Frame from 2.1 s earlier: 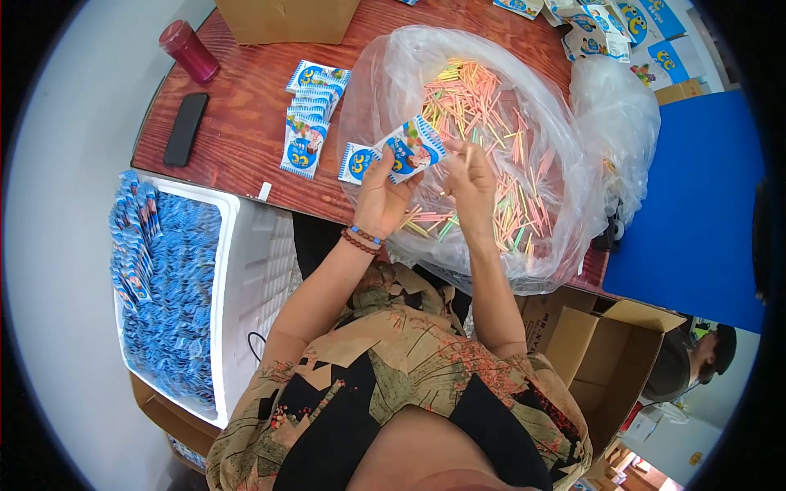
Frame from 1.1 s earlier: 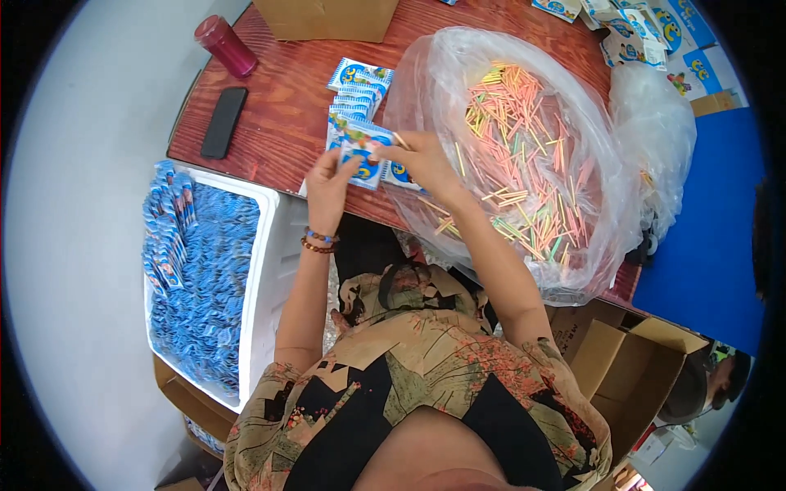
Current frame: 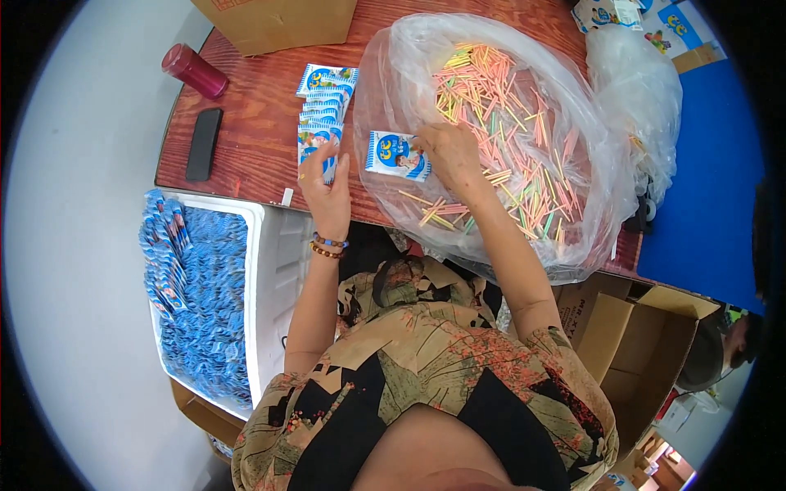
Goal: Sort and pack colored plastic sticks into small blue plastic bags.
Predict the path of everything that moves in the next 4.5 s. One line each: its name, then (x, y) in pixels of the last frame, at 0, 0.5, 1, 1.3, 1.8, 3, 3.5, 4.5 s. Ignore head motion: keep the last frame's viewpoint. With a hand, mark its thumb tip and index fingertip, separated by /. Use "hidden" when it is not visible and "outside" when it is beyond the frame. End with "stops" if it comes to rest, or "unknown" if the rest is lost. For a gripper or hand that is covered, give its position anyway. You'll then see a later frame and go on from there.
small blue printed bag: (398, 155) (421, 153) (440, 161) (442, 165) (450, 168) (417, 170) stops
left hand: (345, 159)/(330, 144) (396, 142)/(385, 127) (404, 149)/(408, 145) (401, 150)/(407, 148) (404, 151)/(413, 149) (374, 172)/(389, 165) (373, 171)/(387, 165) (375, 165)/(391, 164)
right hand: (421, 143)/(422, 141) (430, 134)/(428, 130) (437, 156)/(432, 152) (440, 158)/(437, 163) (444, 190)/(440, 164) (450, 60)/(446, 56) (448, 65)/(445, 54) (484, 99)/(484, 86)

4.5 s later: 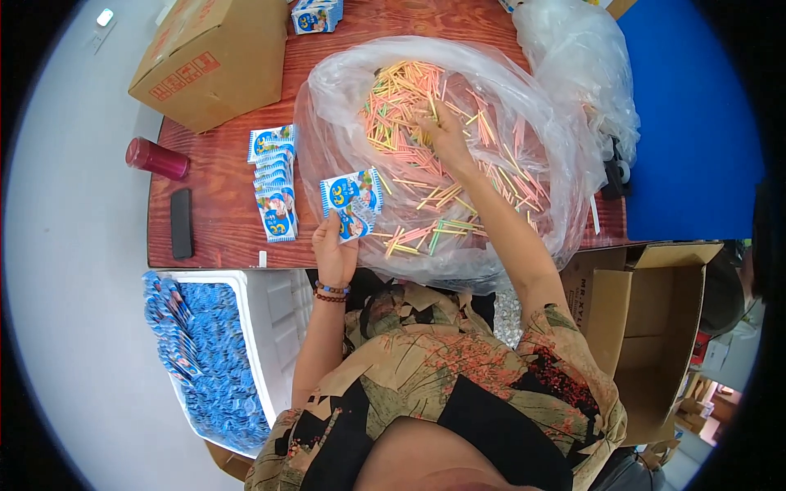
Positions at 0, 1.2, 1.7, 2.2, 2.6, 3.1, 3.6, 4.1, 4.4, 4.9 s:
small blue printed bag: (354, 222) (356, 223) (361, 210) (389, 194) (389, 197) (377, 188) (363, 191) (280, 215) (280, 216) (279, 221)
bunch of yellow plastic sticks: (431, 108) (438, 123) (462, 132) (434, 161) (418, 175) hidden hidden hidden hidden hidden
left hand: (331, 213)/(346, 208) (332, 215)/(345, 207) (337, 206)/(350, 204) (362, 192)/(376, 188) (364, 193)/(374, 186) (351, 191)/(364, 178) (356, 200)/(338, 178) (282, 234)/(266, 227) (296, 233)/(266, 224) (291, 231)/(258, 227)
right hand: (420, 117)/(417, 105) (431, 126)/(430, 123) (450, 125)/(448, 122) (444, 150)/(438, 142) (430, 166)/(422, 161) (384, 189)/(379, 170) (381, 182)/(378, 173) (288, 206)/(299, 205) (322, 187)/(329, 176) (365, 178)/(370, 169)

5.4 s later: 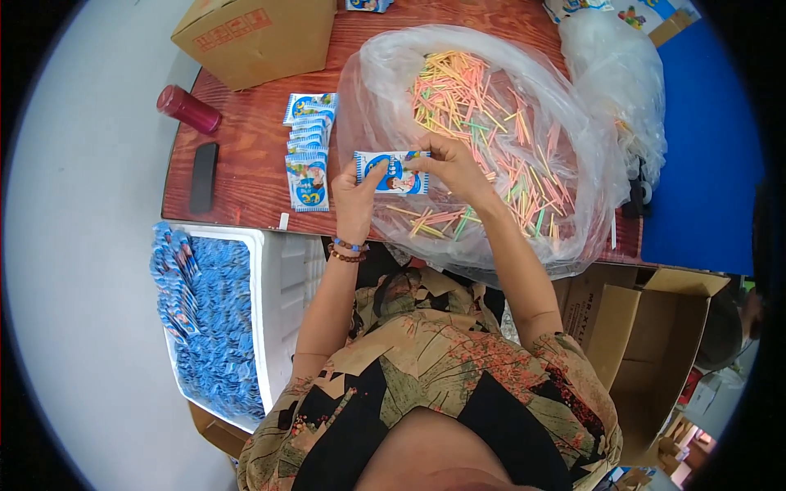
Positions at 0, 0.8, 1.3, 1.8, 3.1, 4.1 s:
small blue printed bag: (392, 172) (403, 186) (402, 184) (399, 191) stops
left hand: (384, 166)/(385, 161) (386, 181)/(389, 177) (379, 174)/(389, 171) (372, 183)/(383, 182) stops
right hand: (412, 164)/(410, 163) (418, 183)/(415, 182) (429, 186)/(424, 177) (445, 140)/(450, 123) (469, 129)/(467, 121) (462, 142)/(462, 138)

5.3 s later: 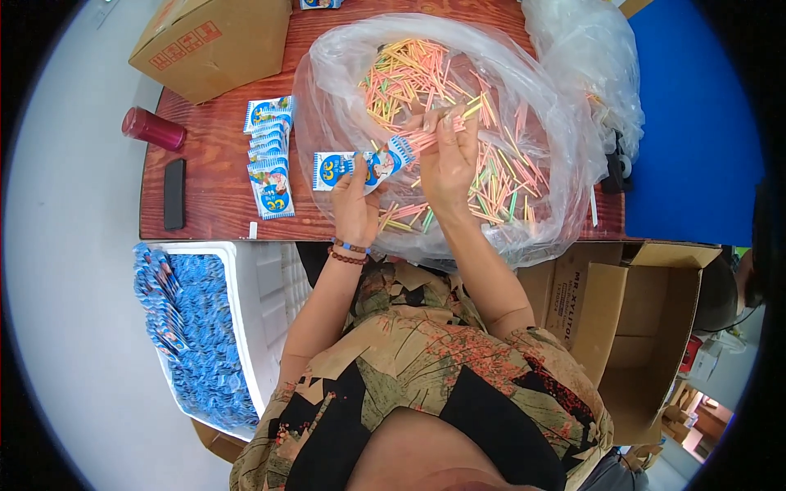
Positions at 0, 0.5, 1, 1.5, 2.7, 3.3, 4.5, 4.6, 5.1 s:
small blue printed bag: (382, 164) (383, 168) (364, 174) (374, 180) (368, 177) (371, 163) (276, 197) (273, 199) (270, 201)
bunch of pink and yellow sticks: (438, 129) (420, 147) (387, 154) (394, 161) hidden hidden hidden hidden hidden
few pink plastic sticks: hidden hidden hidden (431, 133) (406, 145) hidden hidden hidden hidden
left hand: (356, 160)/(368, 161) (359, 162)/(374, 161) (346, 168)/(361, 165) (351, 173)/(364, 166) (349, 171)/(365, 166) (349, 171)/(358, 160) (285, 208)/(255, 195) (287, 210)/(254, 196) (282, 208)/(248, 198)
right hand: (443, 120)/(445, 115) (417, 142)/(413, 137) (440, 128)/(428, 120) (434, 138)/(441, 137) (404, 153)/(407, 152) (390, 171)/(389, 163) (288, 180)/(295, 177) (307, 170)/(312, 163) (352, 160)/(358, 157)

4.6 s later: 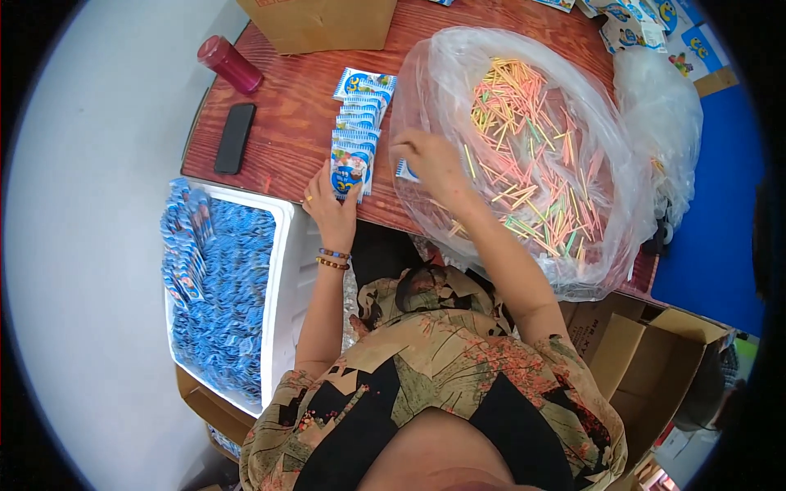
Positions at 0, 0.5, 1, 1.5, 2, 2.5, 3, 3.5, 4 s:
small blue printed bag: (415, 169) (429, 169) (443, 163) (466, 178) (464, 182) (465, 177) (466, 183) (455, 188) (448, 194)
left hand: (360, 185)/(330, 162) (356, 182)/(322, 162) (422, 159)/(410, 140) (442, 166)/(447, 161) (441, 168)/(446, 165) (431, 165)/(439, 169) (439, 169)/(450, 170) (422, 173)/(437, 171) (420, 182)/(435, 179)
right hand: (397, 153)/(402, 148) (440, 157)/(446, 156) (459, 151)/(458, 151) (477, 171)/(477, 174) (473, 177)/(472, 179) (501, 172)/(492, 174) (477, 202)/(473, 184) (524, 108)/(521, 105) (517, 62)/(519, 57)

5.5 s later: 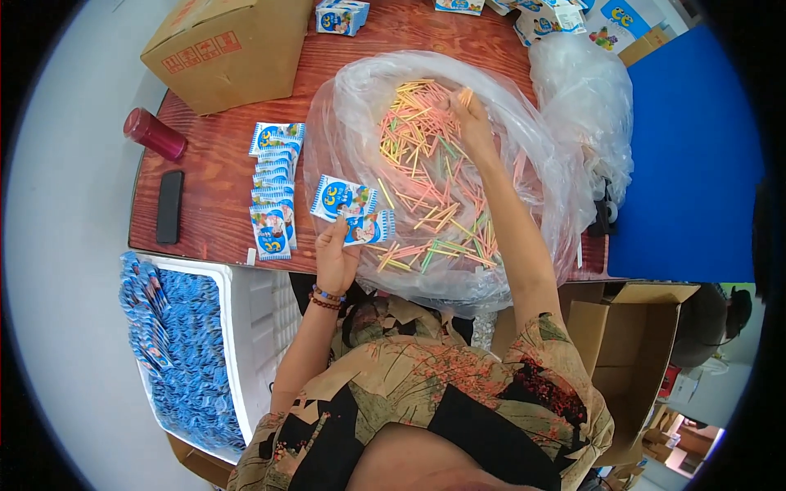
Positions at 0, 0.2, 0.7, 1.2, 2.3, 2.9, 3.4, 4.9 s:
small blue printed bag: (366, 228) (365, 227) (369, 213) (396, 200) (375, 195) (380, 196) (346, 198) (271, 242)
bunch of orange and yellow sticks: (465, 98) (457, 131) (475, 142) (457, 175) hidden hidden hidden hidden
left hand: (338, 217)/(354, 214) (338, 216)/(354, 213) (343, 209)/(356, 206) (363, 197)/(376, 199) (346, 195)/(364, 184) (358, 196)/(367, 183) (336, 203)/(336, 192) (325, 212)/(317, 201)
right hand: (451, 100)/(446, 99) (449, 136)/(446, 134) (479, 132)/(467, 129) (472, 163)/(445, 149) (403, 188)/(399, 157) (388, 200)/(393, 180) (361, 201)/(358, 190) (380, 190)/(377, 186)

